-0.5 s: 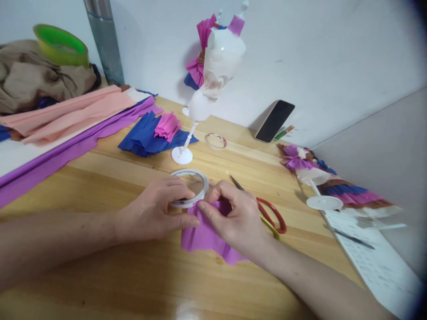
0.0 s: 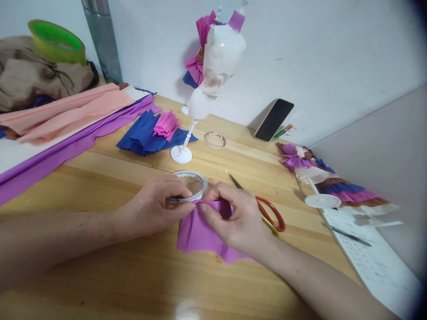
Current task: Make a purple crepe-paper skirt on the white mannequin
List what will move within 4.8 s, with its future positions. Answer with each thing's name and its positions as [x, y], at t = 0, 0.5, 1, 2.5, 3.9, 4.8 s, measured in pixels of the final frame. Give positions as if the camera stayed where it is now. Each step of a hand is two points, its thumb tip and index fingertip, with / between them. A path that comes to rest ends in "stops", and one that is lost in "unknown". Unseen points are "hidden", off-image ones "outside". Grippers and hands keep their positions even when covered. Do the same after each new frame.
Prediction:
white tape roll: [187, 187] [187, 187] [188, 187] [206, 164] [194, 186] [190, 183]
small purple crepe-paper sheet: [206, 232] [203, 236] [202, 237] [212, 224] [213, 229] [214, 220]
left hand: [193, 201]/[187, 211] [194, 201]/[188, 208] [196, 202]/[190, 210] [191, 195]/[186, 162] [194, 199]/[185, 212] [188, 196]/[173, 213]
right hand: [203, 204]/[207, 213] [202, 203]/[205, 210] [202, 205]/[206, 208] [207, 186]/[210, 185] [199, 202]/[195, 188] [214, 199]/[215, 205]

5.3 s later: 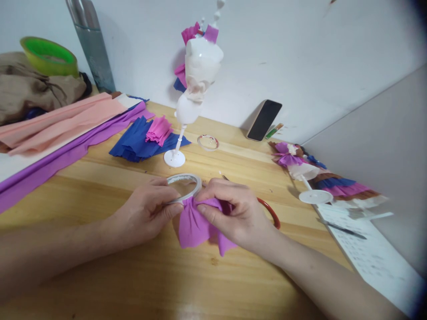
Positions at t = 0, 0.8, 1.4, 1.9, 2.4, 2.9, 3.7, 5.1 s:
small purple crepe-paper sheet: [204, 226] [204, 224] [206, 229] [206, 224] [205, 225] [206, 226] [203, 239] [206, 230]
right hand: [200, 203]/[195, 211] [199, 200]/[207, 204] [194, 203]/[212, 203] [205, 195]/[210, 200] [202, 202]/[205, 207] [199, 199]/[203, 203] [195, 213]/[199, 221] [195, 209]/[200, 216]

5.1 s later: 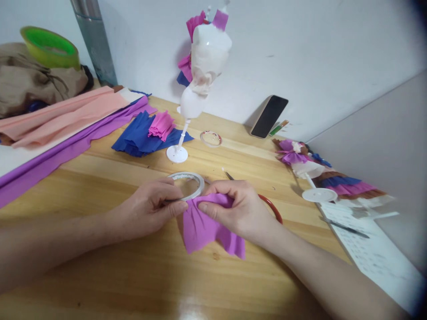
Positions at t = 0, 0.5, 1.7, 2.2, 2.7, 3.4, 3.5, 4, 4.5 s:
right hand: [198, 204]/[203, 211] [199, 202]/[204, 209] [200, 198]/[209, 206] [205, 201]/[207, 208] [203, 198]/[206, 206] [200, 197]/[208, 203] [198, 198]/[209, 204] [202, 192]/[217, 201] [203, 194]/[213, 201]

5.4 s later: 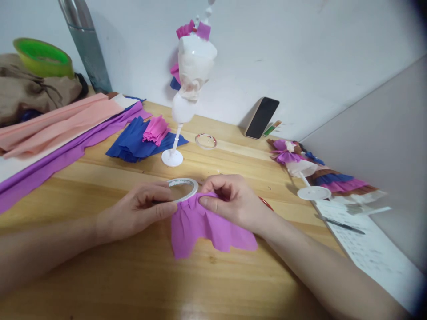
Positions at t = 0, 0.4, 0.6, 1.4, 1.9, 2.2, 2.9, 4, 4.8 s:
white tape roll: [179, 191] [181, 192] [180, 191] [183, 196] [187, 195] [187, 191] [200, 169] [196, 176] [183, 198]
small purple crepe-paper sheet: [206, 225] [206, 228] [206, 228] [209, 229] [211, 236] [210, 234] [209, 216] [208, 221] [204, 247]
left hand: [179, 204]/[159, 218] [181, 204]/[166, 223] [181, 204]/[164, 223] [180, 213]/[157, 227] [178, 211]/[162, 230] [167, 188]/[174, 208] [200, 231]/[198, 209] unknown
right hand: [198, 201]/[203, 206] [196, 208]/[200, 211] [197, 206]/[199, 209] [191, 212]/[204, 197] [192, 211]/[195, 203] [194, 203]/[198, 198] [211, 177]/[213, 188] [206, 183]/[208, 191] [188, 219]/[196, 218]

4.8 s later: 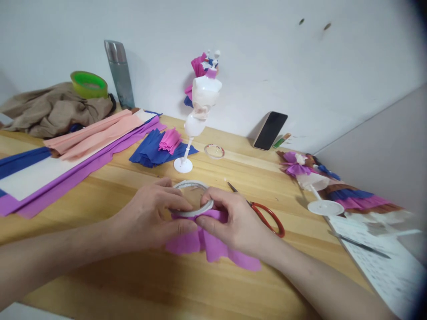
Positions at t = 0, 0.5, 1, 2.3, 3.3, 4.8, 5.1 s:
white tape roll: [193, 198] [194, 206] [184, 198] [184, 199] [184, 201] [185, 204] [189, 203]
small purple crepe-paper sheet: [209, 240] [211, 244] [206, 241] [200, 238] [200, 238] [200, 240] [200, 234]
left hand: [200, 227]/[198, 221] [199, 223]/[189, 230] [189, 215]/[180, 224] [188, 215]/[178, 226] [190, 220]/[176, 231] [190, 222]/[181, 230] [193, 218]/[184, 228]
right hand: [196, 217]/[203, 216] [195, 222]/[189, 214] [200, 218]/[191, 194] [198, 218]/[199, 227] [196, 213]/[213, 218] [197, 218]/[215, 220] [197, 215]/[222, 221]

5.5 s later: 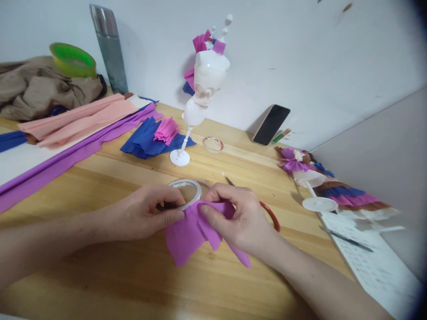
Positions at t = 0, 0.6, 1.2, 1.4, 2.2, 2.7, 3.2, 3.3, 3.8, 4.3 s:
white tape roll: [183, 195] [183, 195] [186, 190] [187, 189] [193, 187] [188, 186] [190, 189] [191, 189] [190, 188] [186, 187]
small purple crepe-paper sheet: [200, 229] [199, 230] [198, 228] [198, 227] [207, 231] [198, 226] [201, 228] [200, 228] [209, 230] [196, 219]
left hand: [188, 211]/[177, 221] [186, 212]/[176, 223] [186, 207]/[181, 217] [184, 206]/[181, 214] [182, 201]/[186, 209] [183, 201]/[183, 210] [182, 202]/[185, 210] [183, 202]/[186, 210] [183, 203]/[184, 211] [183, 202]/[182, 210]
right hand: [203, 204]/[206, 215] [202, 208]/[204, 218] [198, 208]/[205, 219] [197, 209]/[207, 221] [208, 212]/[215, 221] [204, 205]/[205, 218] [206, 196]/[202, 204] [205, 198]/[203, 205] [215, 190]/[210, 197] [201, 203]/[203, 211]

